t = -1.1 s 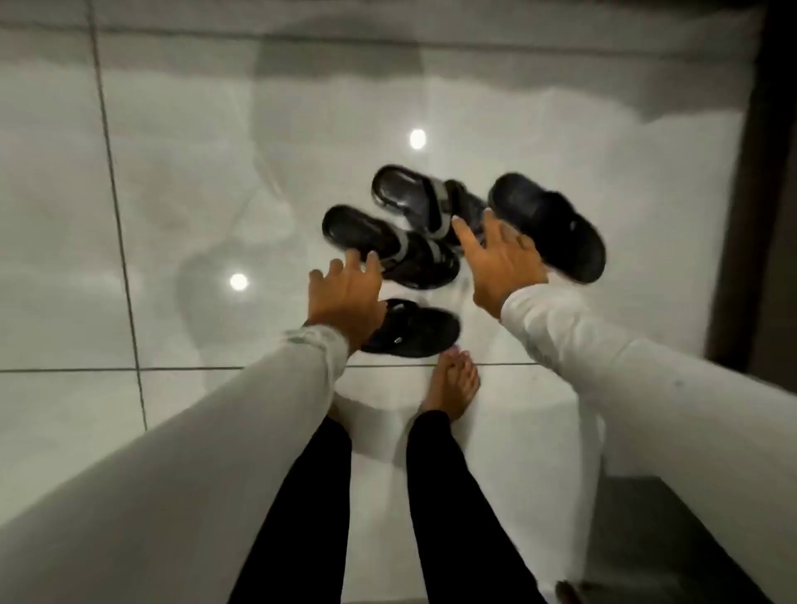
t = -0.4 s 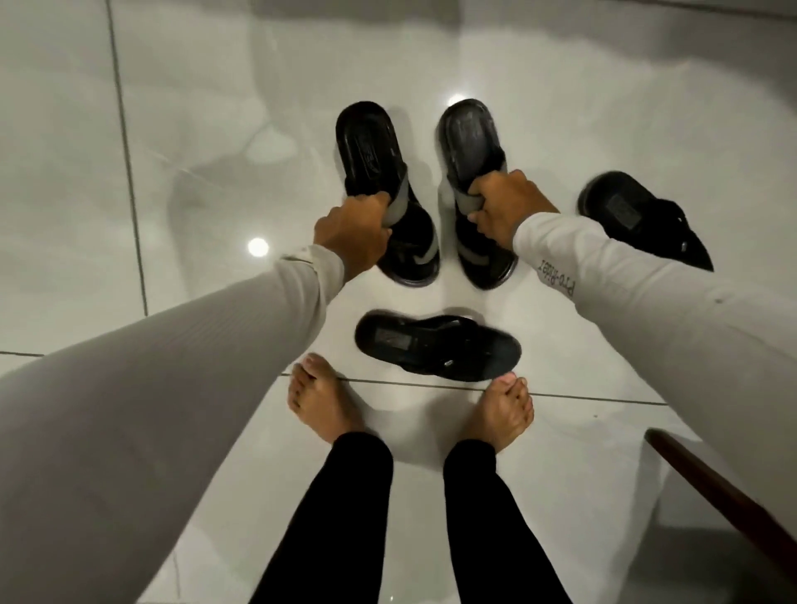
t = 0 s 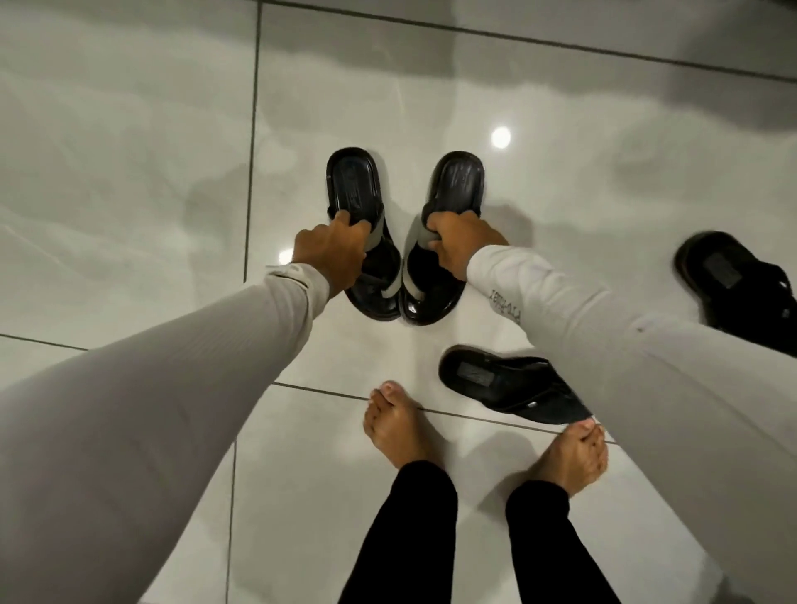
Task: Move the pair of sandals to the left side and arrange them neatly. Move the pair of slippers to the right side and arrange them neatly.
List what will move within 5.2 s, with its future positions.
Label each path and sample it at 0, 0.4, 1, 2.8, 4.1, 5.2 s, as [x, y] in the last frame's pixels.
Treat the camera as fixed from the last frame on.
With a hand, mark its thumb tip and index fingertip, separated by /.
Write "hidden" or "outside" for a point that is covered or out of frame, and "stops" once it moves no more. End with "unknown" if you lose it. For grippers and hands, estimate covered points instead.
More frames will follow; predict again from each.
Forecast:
black sandal with grey straps: [362, 233] [308, 237] [310, 244] stops
black sandal with grey straps: [443, 237] [378, 247] stops
plain black slipper: [518, 385] [518, 385] [518, 385] [557, 276] [626, 238] [722, 187]
plain black slipper: [742, 291] [742, 291] [742, 291] [642, 298] [732, 232] outside
left hand: [361, 248]/[356, 230] [289, 255]/[293, 234] [395, 341]/[388, 313] [582, 343]/[590, 311] [701, 282]/[675, 205] outside/[791, 145]
right hand: [441, 247]/[438, 245] [367, 263]/[363, 251] [514, 358]/[517, 317] [669, 343]/[656, 309] [749, 295]/[767, 231] outside

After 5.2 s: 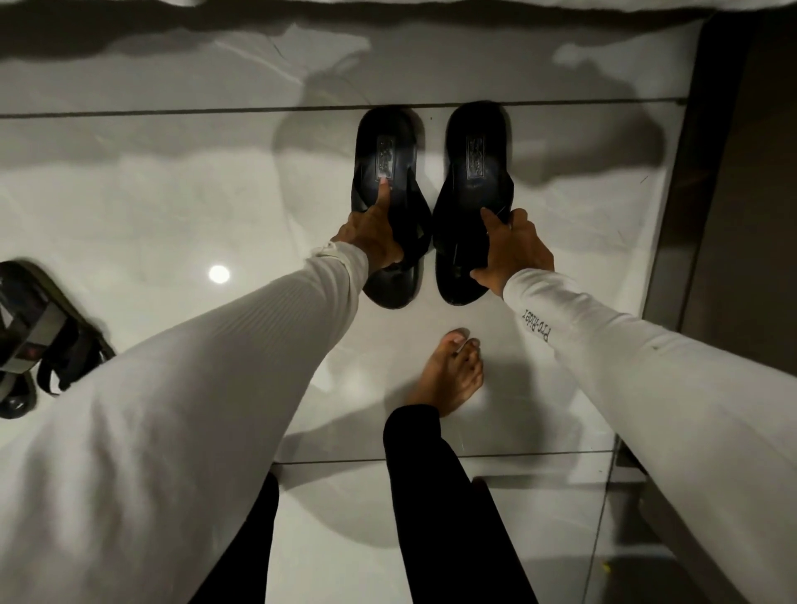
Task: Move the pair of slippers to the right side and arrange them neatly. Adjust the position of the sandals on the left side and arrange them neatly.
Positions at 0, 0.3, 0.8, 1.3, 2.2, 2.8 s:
black sandal with grey straps: [7, 367] [7, 367] [7, 367] [7, 367] outside outside
black sandal with grey straps: [52, 328] [52, 328] [52, 328] [52, 328] [59, 264] [59, 225]
plain black slipper: [390, 207] [391, 205] [404, 221] stops
plain black slipper: [472, 202] [469, 204] [443, 241] stops
left hand: [402, 257]/[384, 176] [392, 255]/[366, 186] [214, 373]/[185, 303] outside outside outside
right hand: [471, 277]/[487, 210] [462, 289]/[481, 206] [298, 339]/[302, 246] [28, 402]/outside [37, 291]/[4, 214] [31, 251]/[1, 167]

